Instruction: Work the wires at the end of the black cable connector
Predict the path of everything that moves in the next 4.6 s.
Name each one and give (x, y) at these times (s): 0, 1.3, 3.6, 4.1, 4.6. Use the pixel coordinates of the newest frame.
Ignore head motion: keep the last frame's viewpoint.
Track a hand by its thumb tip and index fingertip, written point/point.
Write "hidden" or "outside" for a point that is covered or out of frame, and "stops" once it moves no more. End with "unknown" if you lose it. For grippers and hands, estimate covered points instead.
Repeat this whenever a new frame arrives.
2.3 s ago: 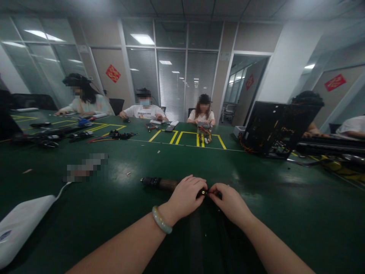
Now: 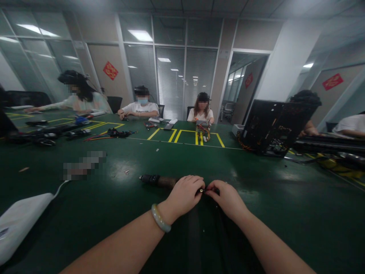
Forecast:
left hand: (201, 192)/(204, 190) (200, 192)/(203, 189) (208, 203)/(210, 187) (209, 210)/(212, 187) (210, 203)/(211, 178)

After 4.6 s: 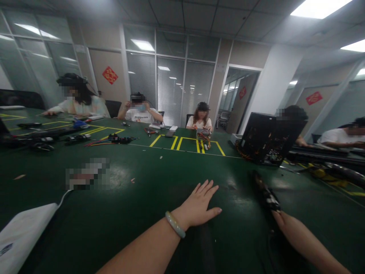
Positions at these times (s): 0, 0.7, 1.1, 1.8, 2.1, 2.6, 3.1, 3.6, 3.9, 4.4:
black cylindrical cable connector: (265, 193) (179, 193) (180, 195) (179, 194) (179, 194) (179, 194) (179, 194) (179, 193) (178, 193) (177, 198)
left hand: (222, 212)/(219, 187) (214, 195)/(212, 191) (214, 200)/(218, 188) (213, 198)/(213, 199) (214, 198)/(212, 197) (212, 200)/(214, 198) (208, 199)/(214, 195) (208, 195)/(215, 192) (212, 200)/(216, 194) (212, 202)/(213, 200)
right hand: (273, 212)/(269, 216) (214, 197)/(209, 190) (216, 199)/(211, 185) (215, 200)/(210, 179) (219, 203)/(220, 200) (218, 199)/(217, 200) (217, 198)/(216, 199) (216, 195)/(215, 196) (216, 197)/(215, 198) (216, 202)/(216, 204)

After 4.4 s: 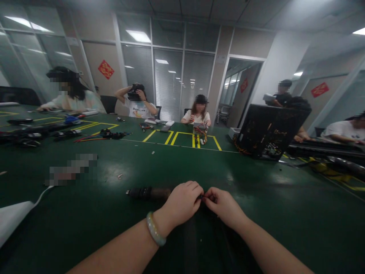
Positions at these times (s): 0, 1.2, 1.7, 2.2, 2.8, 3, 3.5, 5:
left hand: (200, 199)/(202, 197) (197, 202)/(198, 191) (198, 201)/(201, 190) (199, 198)/(201, 195) stops

